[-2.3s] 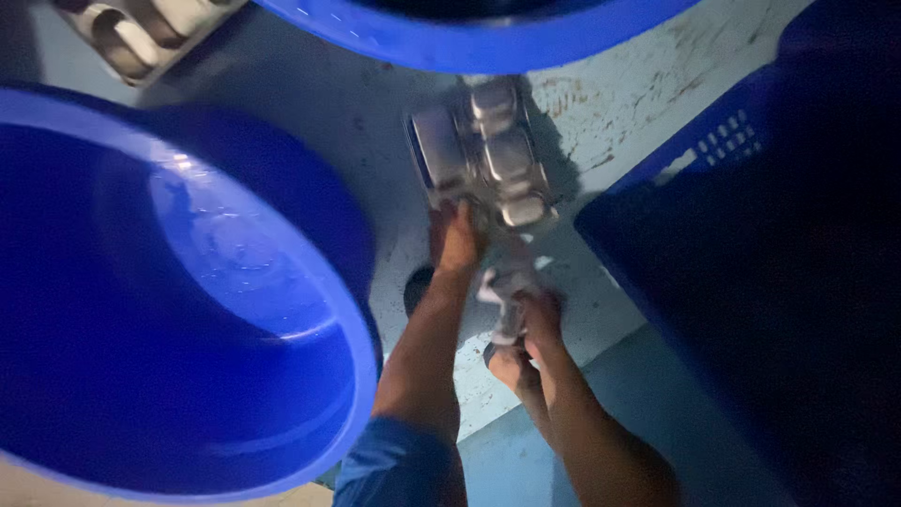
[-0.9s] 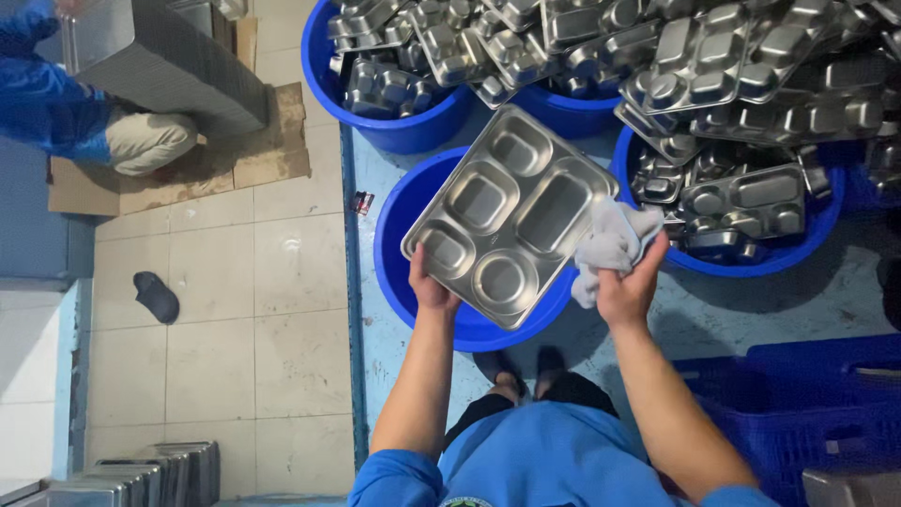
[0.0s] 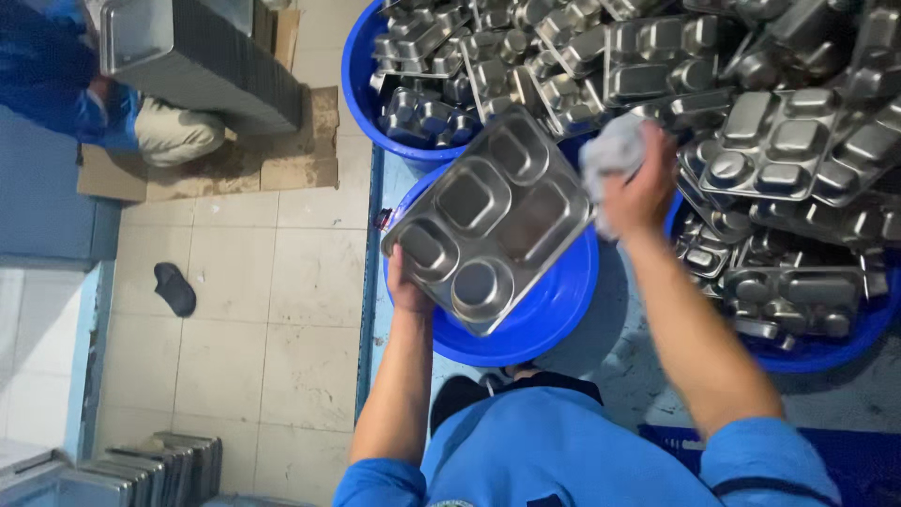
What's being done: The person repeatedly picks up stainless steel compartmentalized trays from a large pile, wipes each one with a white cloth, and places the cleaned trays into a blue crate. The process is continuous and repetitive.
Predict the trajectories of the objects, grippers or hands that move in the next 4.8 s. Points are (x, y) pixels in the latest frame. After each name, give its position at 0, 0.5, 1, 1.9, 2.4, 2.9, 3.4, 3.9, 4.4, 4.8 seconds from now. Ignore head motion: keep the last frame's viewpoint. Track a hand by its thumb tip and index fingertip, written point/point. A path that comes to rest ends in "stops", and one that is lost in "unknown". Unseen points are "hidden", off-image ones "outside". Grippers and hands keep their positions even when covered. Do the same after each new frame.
white cloth: (611, 162) (527, 198) (522, 295) (620, 224) (579, 255) (523, 261) (565, 261) (664, 287) (682, 212) (534, 311)
steel compartment tray: (489, 221) (507, 158) (619, 161) (634, 171) (654, 166) (655, 226) (623, 257) (611, 268) (599, 266) (606, 191)
left hand: (395, 248)/(417, 224) (435, 212)/(431, 165) (515, 231)/(511, 163) (504, 217)/(513, 148) (509, 200)/(518, 154) (490, 220)/(533, 191) (510, 260)/(525, 214) (508, 250)/(524, 210) (497, 248)/(517, 197) (545, 233)/(532, 189)
right hand: (608, 163)/(636, 125) (498, 269)/(517, 219) (513, 285)/(500, 260) (604, 253)/(609, 229) (561, 280)/(606, 235) (503, 287)/(527, 232) (600, 273)/(601, 227) (653, 278)/(672, 237) (689, 235)/(732, 198) (558, 301)/(562, 290)

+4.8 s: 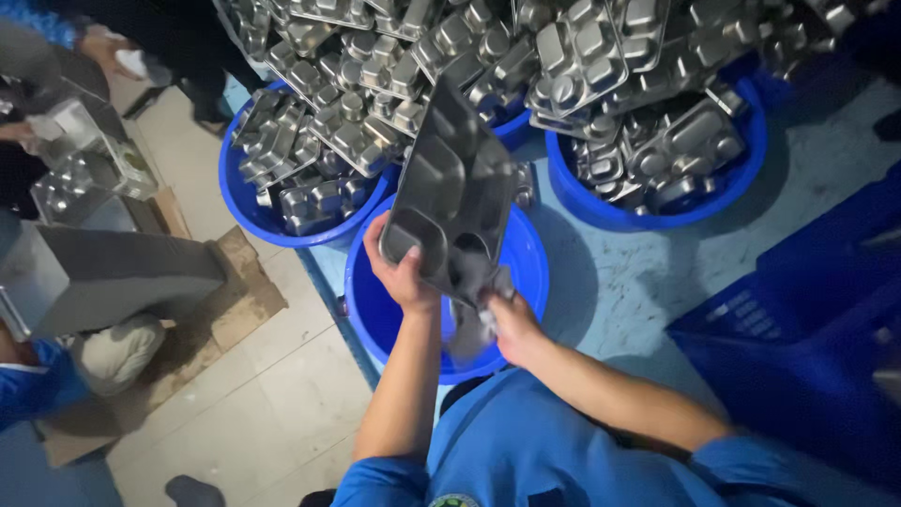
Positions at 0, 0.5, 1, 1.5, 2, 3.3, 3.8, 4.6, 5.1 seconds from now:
white cloth: (476, 313) (603, 344) (837, 482) (877, 462) (597, 287) (587, 240) (573, 183) (550, 120) (546, 146)
steel compartment tray: (450, 190) (575, 284) (839, 401) (898, 451) (855, 481) stops
left hand: (417, 252)/(391, 221) (514, 316)/(517, 307) (728, 387)/(736, 372) (748, 391)/(737, 390) (591, 287)/(592, 258) (571, 227)/(574, 221) (543, 210)/(534, 202) (467, 48)/(471, 46) (461, 39)/(481, 35)
right hand: (490, 293)/(491, 281) (610, 338)/(618, 326) (828, 483)/(860, 489) (860, 459)/outside (627, 289)/(630, 273) (614, 233)/(602, 231) (588, 164)/(582, 161) (571, 127)/(560, 118) (565, 153)/(556, 144)

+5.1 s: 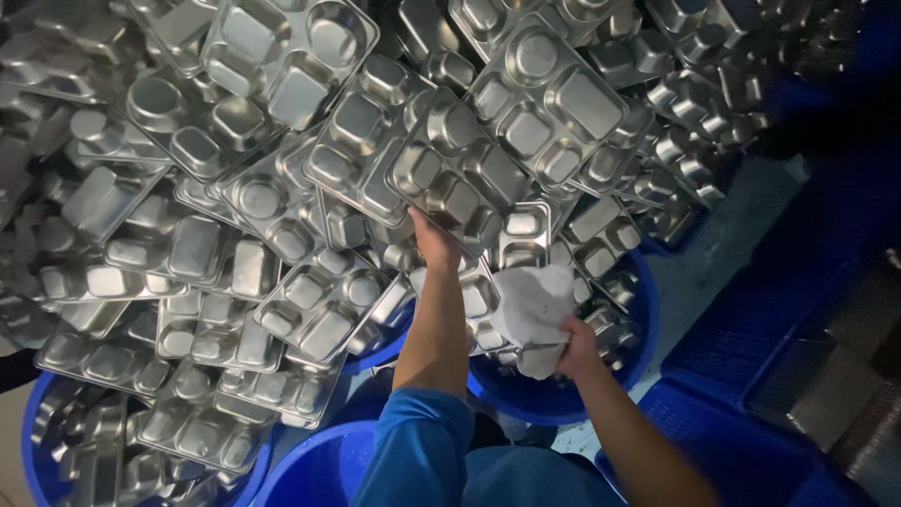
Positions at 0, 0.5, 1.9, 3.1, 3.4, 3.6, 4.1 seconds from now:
white cloth: (535, 313) (586, 266) outside outside outside outside outside
steel compartment tray: (458, 172) (481, 158) outside outside outside outside outside
left hand: (411, 208)/(432, 198) (412, 216)/(435, 196) (816, 362)/(794, 341) outside outside outside outside
right hand: (562, 323)/(544, 305) (630, 269)/(598, 246) outside outside outside outside outside

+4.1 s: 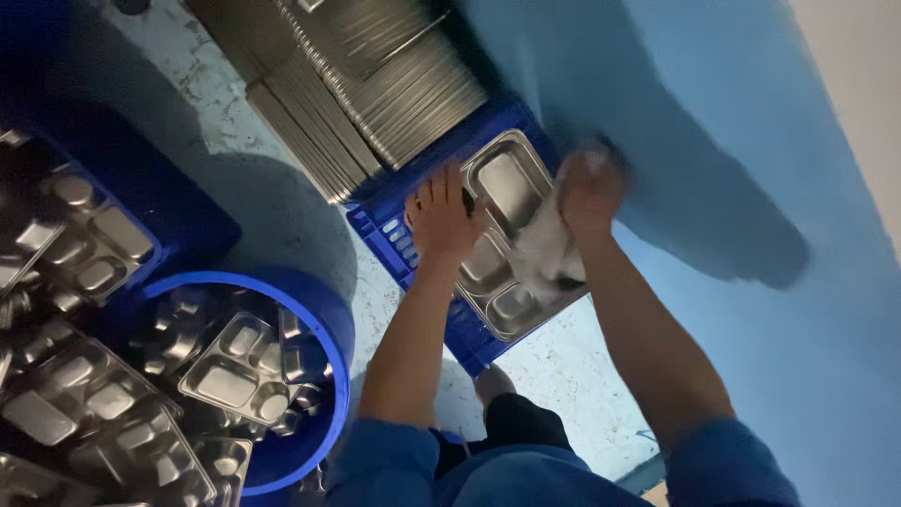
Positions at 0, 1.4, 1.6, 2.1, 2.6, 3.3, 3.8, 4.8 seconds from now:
white cloth: (552, 232) (514, 186) (511, 194) (510, 202) (517, 198) (507, 190) (435, 250) outside
steel compartment tray: (504, 232) (520, 214) (520, 214) (520, 214) (520, 214) (520, 214) (520, 214) hidden
left hand: (483, 202)/(452, 161) (481, 207)/(444, 157) (478, 207)/(444, 152) (474, 225)/(444, 162) (474, 218)/(446, 158) (469, 207)/(438, 150) (394, 263)/(382, 218) outside
right hand: (567, 159)/(566, 159) (473, 164)/(493, 148) (451, 203)/(488, 159) (466, 200)/(498, 176) (469, 204)/(499, 168) (461, 200)/(475, 174) (504, 253)/(412, 207) outside

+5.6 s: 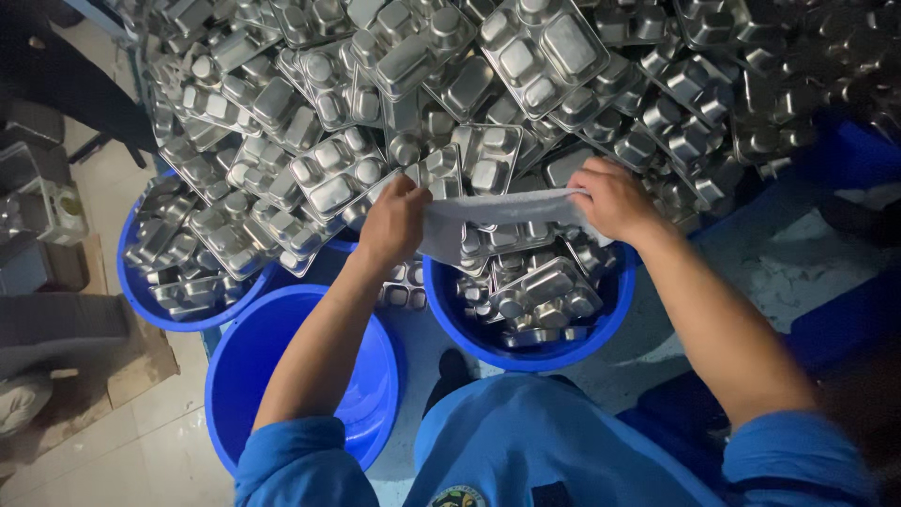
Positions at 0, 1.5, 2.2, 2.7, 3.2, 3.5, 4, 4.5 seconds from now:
white cloth: (496, 221) (501, 222) (503, 194) (499, 198) (507, 200) (545, 172) (587, 151) (628, 217)
steel compartment tray: (411, 42) (411, 42) (411, 42) (423, 60) (429, 60) (450, 57) (509, 136) (613, 92)
left hand: (423, 205)/(429, 196) (436, 223)/(440, 220) (470, 172)/(471, 157) (386, 113)/(393, 118) (389, 115)/(405, 116) (398, 108)/(409, 117) (434, 143)/(429, 162) (469, 132)/(489, 91)
right hand: (572, 198)/(574, 188) (555, 174)/(558, 178) (515, 198)/(508, 192) (512, 204)/(500, 196) (515, 207)/(503, 198) (562, 177)/(554, 159) (610, 109)/(619, 100) (689, 162)/(661, 140)

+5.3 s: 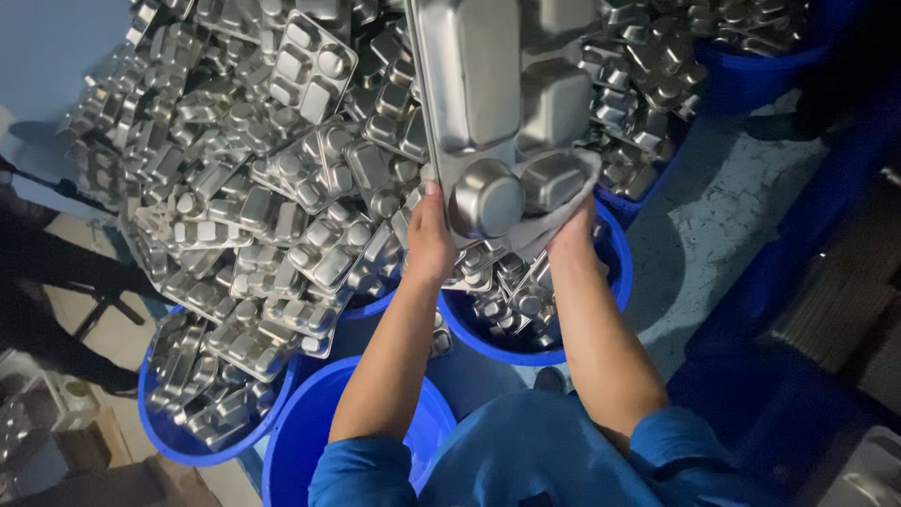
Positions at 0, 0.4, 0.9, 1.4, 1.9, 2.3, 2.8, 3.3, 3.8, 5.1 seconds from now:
white cloth: (555, 218) (539, 259) (576, 310) (652, 413) (793, 458) outside outside (657, 402) (442, 354) (418, 348)
steel compartment tray: (504, 106) (485, 155) (531, 216) (708, 299) (778, 350) (785, 407) (828, 454) (852, 503) hidden hidden
left hand: (428, 188)/(462, 197) (432, 227)/(468, 241) (477, 259)/(492, 277) (628, 334)/(619, 294) (603, 319)/(619, 325) (657, 390)/(656, 389) (727, 435)/(706, 408) (644, 407)/(646, 353) (424, 373)/(421, 358) (402, 362)/(414, 356)
right hand: (586, 165)/(555, 152) (561, 202)/(538, 193) (600, 266)/(589, 265) (682, 369)/(665, 354) (771, 416)/(786, 404) (822, 479)/(832, 478) outside (658, 411)/(657, 382) (465, 355)/(465, 336) (408, 323)/(397, 320)

